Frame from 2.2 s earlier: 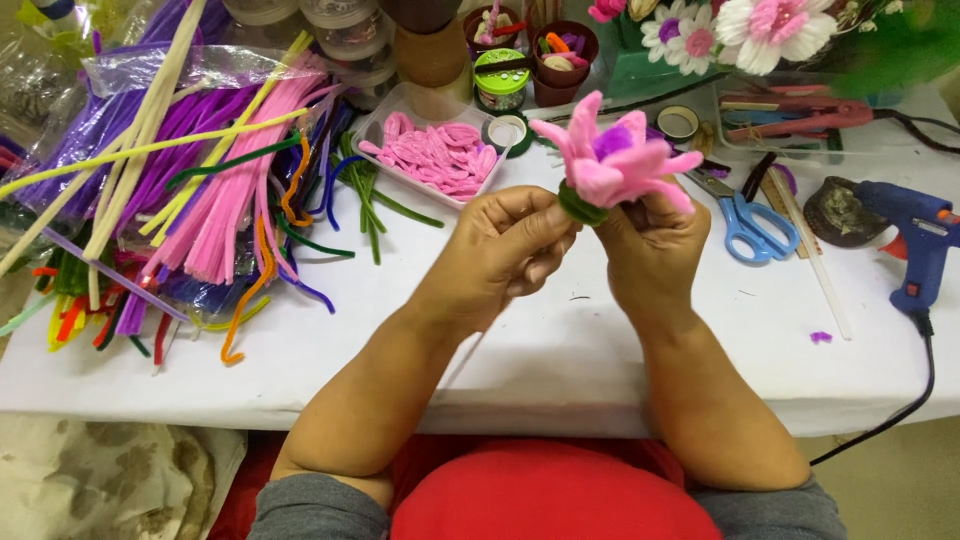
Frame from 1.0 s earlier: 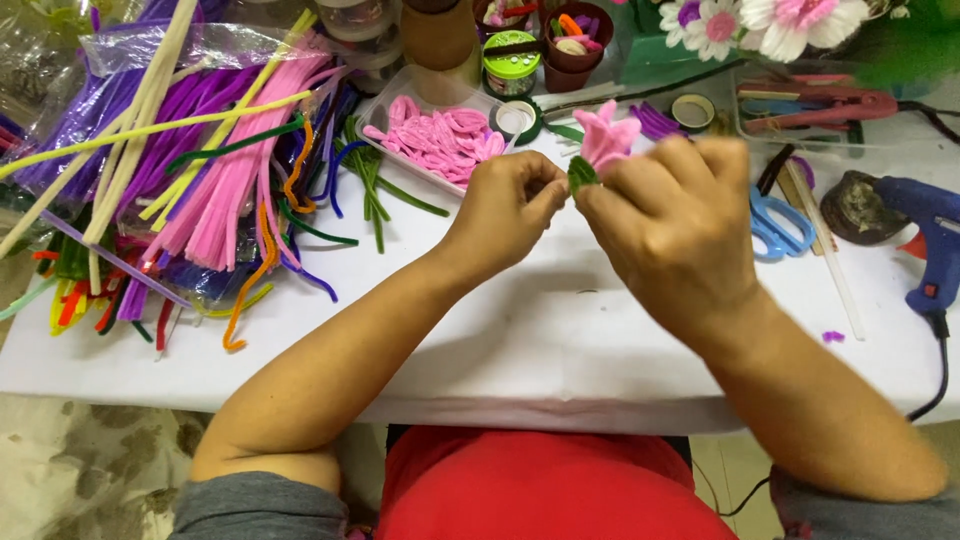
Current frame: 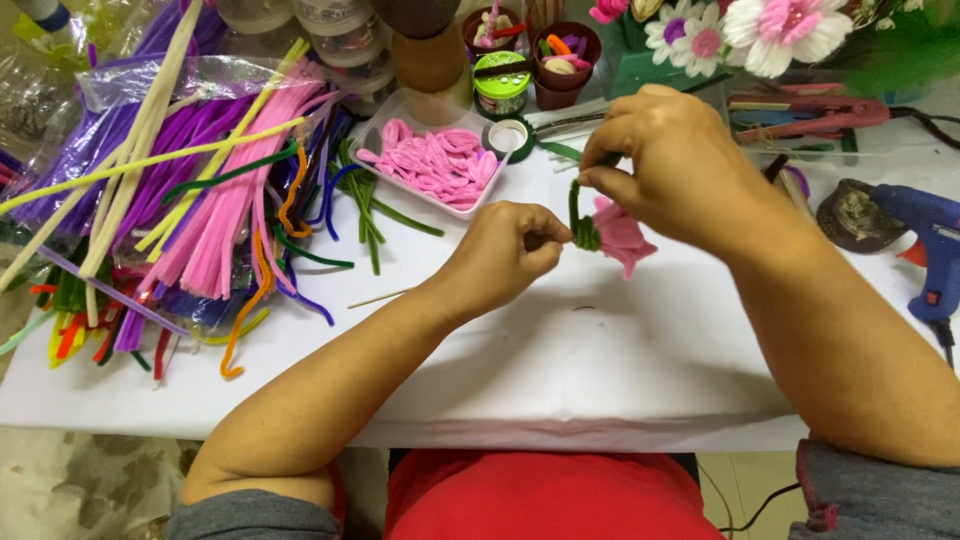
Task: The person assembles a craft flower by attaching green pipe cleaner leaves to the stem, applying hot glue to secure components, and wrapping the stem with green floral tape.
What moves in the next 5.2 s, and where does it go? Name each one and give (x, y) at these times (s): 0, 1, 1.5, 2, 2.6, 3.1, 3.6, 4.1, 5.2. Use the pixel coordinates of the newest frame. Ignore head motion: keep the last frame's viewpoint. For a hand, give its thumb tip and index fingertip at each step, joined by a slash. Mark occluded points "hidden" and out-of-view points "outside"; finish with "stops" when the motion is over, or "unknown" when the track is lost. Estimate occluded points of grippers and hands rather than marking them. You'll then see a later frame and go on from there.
pink pipe cleaner flower on a wooden skewer: (607, 235) (681, 269) (645, 257) (692, 306) (630, 232) (595, 229) (645, 347) (652, 250) (634, 111)
left hand: (551, 247)/(570, 244) (599, 275)/(601, 280) (570, 266)/(580, 281) (605, 303)/(601, 303) (568, 251)/(563, 254) (555, 253)/(553, 260) (586, 328)/(584, 326) (577, 267)/(574, 269) (575, 181)/(571, 205)
right hand: (583, 178)/(587, 174) (580, 263)/(557, 227) (642, 196)/(658, 187) (657, 278)/(653, 303) (592, 313)/(589, 313) (588, 260)/(590, 257) (601, 279)/(608, 287) (602, 290)/(602, 279) (609, 177)/(609, 177)

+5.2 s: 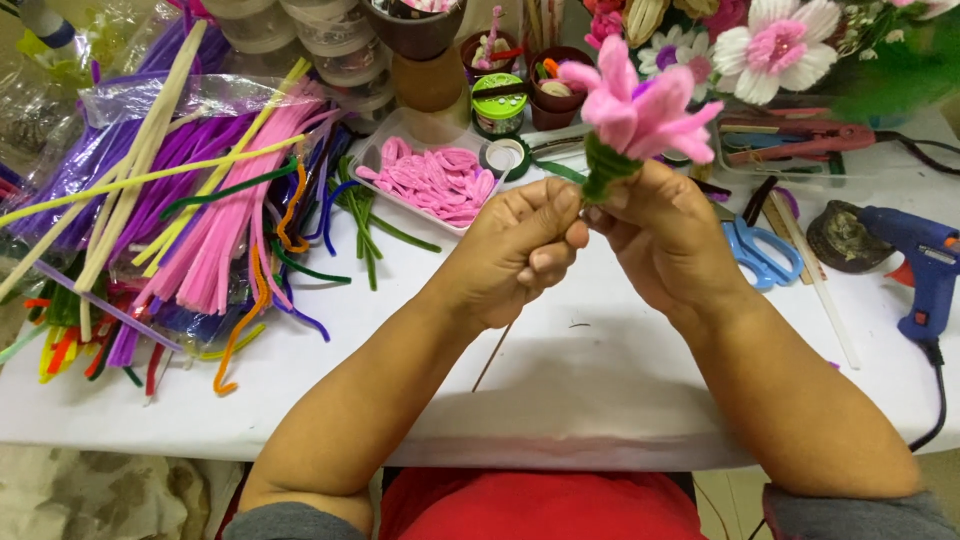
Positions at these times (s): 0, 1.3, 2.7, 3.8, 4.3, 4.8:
pink pipe cleaner flower on a wooden skewer: (627, 127) (602, 5) outside (553, 171) (553, 141) (565, 153)
left hand: (572, 193)/(568, 215) (547, 91)/(572, 152) (578, 109)/(598, 152) (577, 155)/(559, 108) (558, 129)/(553, 107) (543, 129)/(550, 117)
right hand: (604, 189)/(604, 189) (580, 99)/(580, 90) (590, 96)/(608, 110) (539, 128)/(565, 140) (563, 108)/(566, 94) (645, 88)/(650, 66)

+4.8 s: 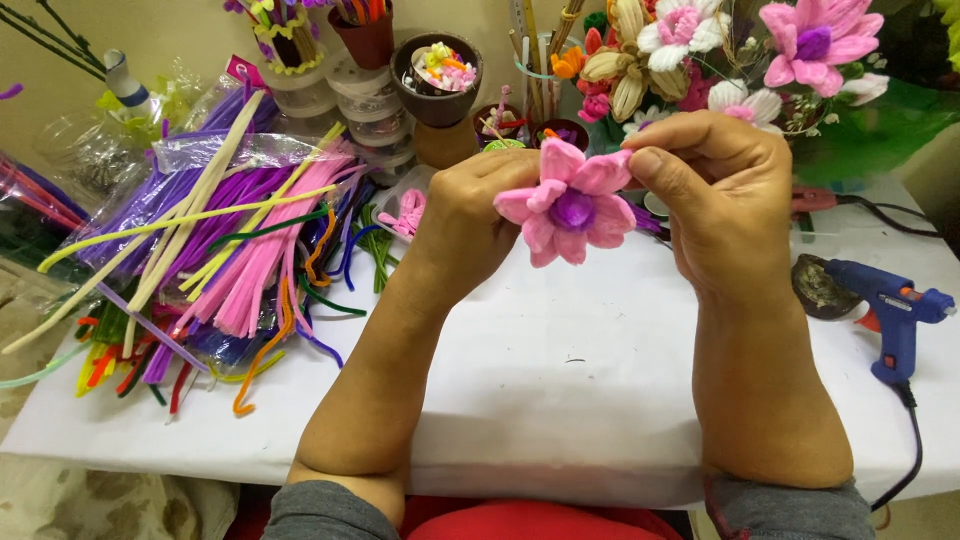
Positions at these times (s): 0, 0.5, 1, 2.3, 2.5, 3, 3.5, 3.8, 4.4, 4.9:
pink pipe cleaner flower on a wooden skewer: (569, 204) (569, 204) (444, 101) (483, 76) (479, 75) (477, 82) (472, 88) (462, 90) (508, 122) (549, 280)
left hand: (550, 185)/(556, 175) (547, 188)/(559, 181) (500, 144)/(501, 119) (512, 142)/(515, 150) (509, 143)/(528, 127) (505, 146)/(528, 143) (504, 150)/(521, 159) (498, 143)/(517, 153) (532, 184)/(543, 176) (346, 208)/(361, 208)
right hand: (632, 155)/(636, 139) (616, 166)/(622, 154) (540, 197)/(536, 184) (533, 210)/(527, 215) (537, 210)/(531, 218) (544, 218)/(534, 224) (537, 221)/(534, 224) (525, 207)/(529, 213) (553, 235)/(552, 235) (629, 304)/(622, 310)

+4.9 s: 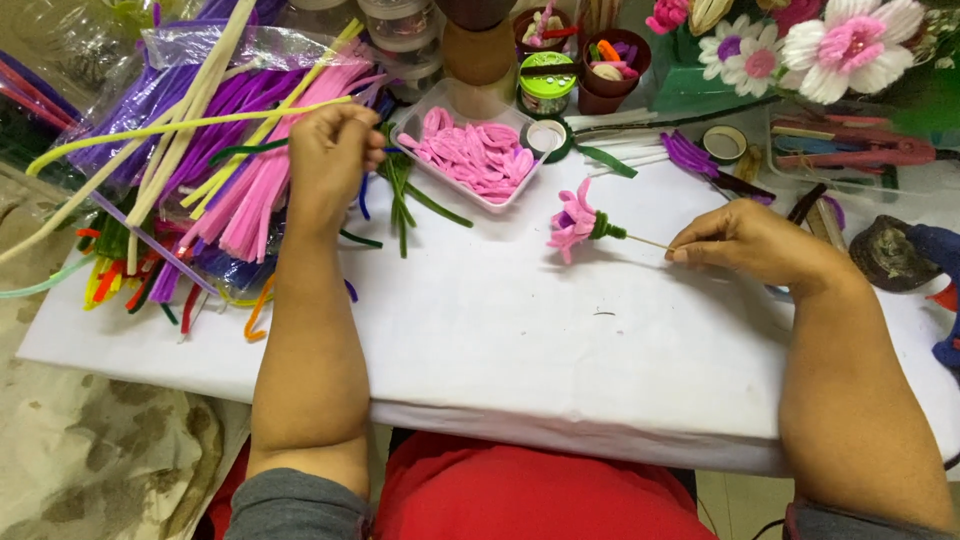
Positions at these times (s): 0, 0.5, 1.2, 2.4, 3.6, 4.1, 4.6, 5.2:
green pipe cleaner leaf: hidden hidden (375, 87) (622, 241) (593, 286) (580, 280) stops
green floral tape roll: (725, 144) (725, 144) (725, 144) (725, 144) (720, 142) (664, 178) (600, 235) (593, 340)
left hand: (367, 125)/(384, 127) (398, 179)/(386, 172) (376, 127)/(373, 99) (596, 265)/(589, 277) (560, 287)/(561, 278) (575, 234)/(581, 212) (580, 246)/(576, 237) (546, 306)/(548, 307)
right hand: (676, 258)/(666, 265) (664, 275)/(653, 270) (668, 253)/(659, 252) (594, 238)/(603, 232) (729, 169)/(719, 166) (658, 204)/(663, 203) (593, 263)/(602, 266) (617, 352)/(595, 323)

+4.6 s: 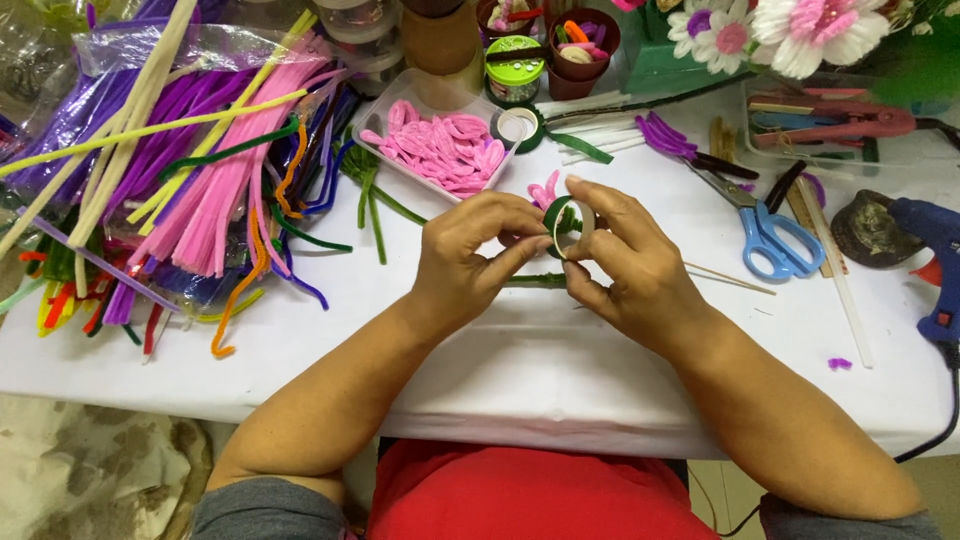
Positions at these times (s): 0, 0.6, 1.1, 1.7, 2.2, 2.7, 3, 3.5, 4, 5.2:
pink pipe cleaner flower on a wooden skewer: (547, 199) (547, 199) (555, 187) (495, 127) (543, 153) (610, 201) (622, 204) stops
green floral tape roll: (569, 226) (570, 333) (587, 327) stops
blue hot glue gun: (934, 243) (934, 243) (934, 243) (934, 243) (934, 243) (885, 274) (829, 310) (748, 321) (755, 318) (742, 318)
left hand: (552, 237)/(548, 228) (525, 298)/(528, 299) (529, 239)/(536, 259) (505, 185)/(525, 176) (541, 225)/(564, 197) (591, 288)/(606, 253) (595, 296)/(604, 264) (597, 300)/(600, 275) (599, 300)/(598, 285) (600, 308)/(602, 285)
right hand: (567, 254)/(576, 256) (598, 342)/(575, 313) (641, 247)/(634, 245) (583, 262)/(575, 241) (923, 285)/(934, 269) unknown

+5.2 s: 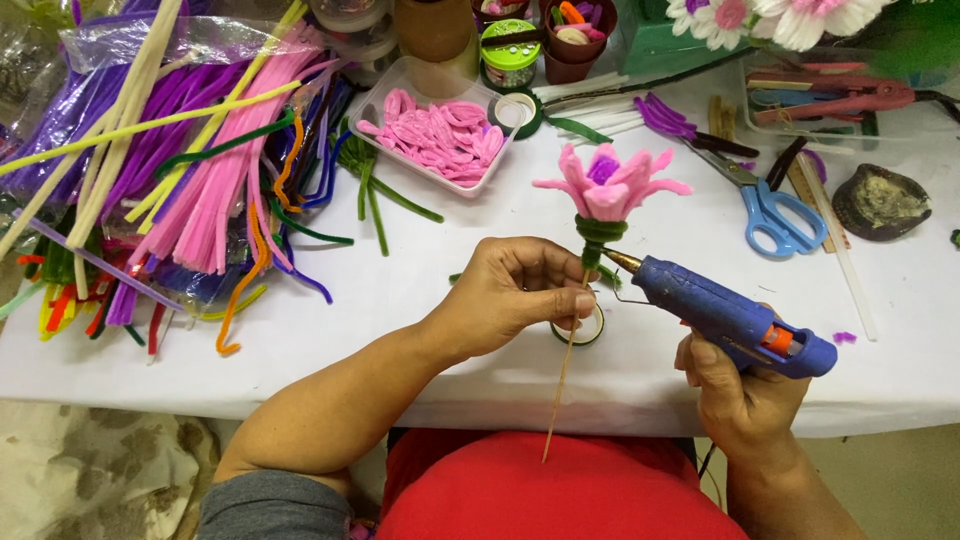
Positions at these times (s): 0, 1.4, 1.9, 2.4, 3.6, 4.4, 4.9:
pink pipe cleaner flower on a wooden skewer: (605, 204) (470, 62) (475, 58) (486, 69) (539, 111) (541, 113) (560, 130)
green floral tape roll: (578, 322) (578, 322) (578, 322) (573, 340) (577, 218) (599, 208) (608, 209)
blue hot glue gun: (730, 318) hidden (951, 221) stops
left hand: (590, 305)/(591, 281) (452, 149)/(456, 140) (458, 151)/(455, 138) (472, 157)/(470, 149) (518, 189)/(518, 178) (520, 197)/(518, 186) (535, 208)/(524, 184)

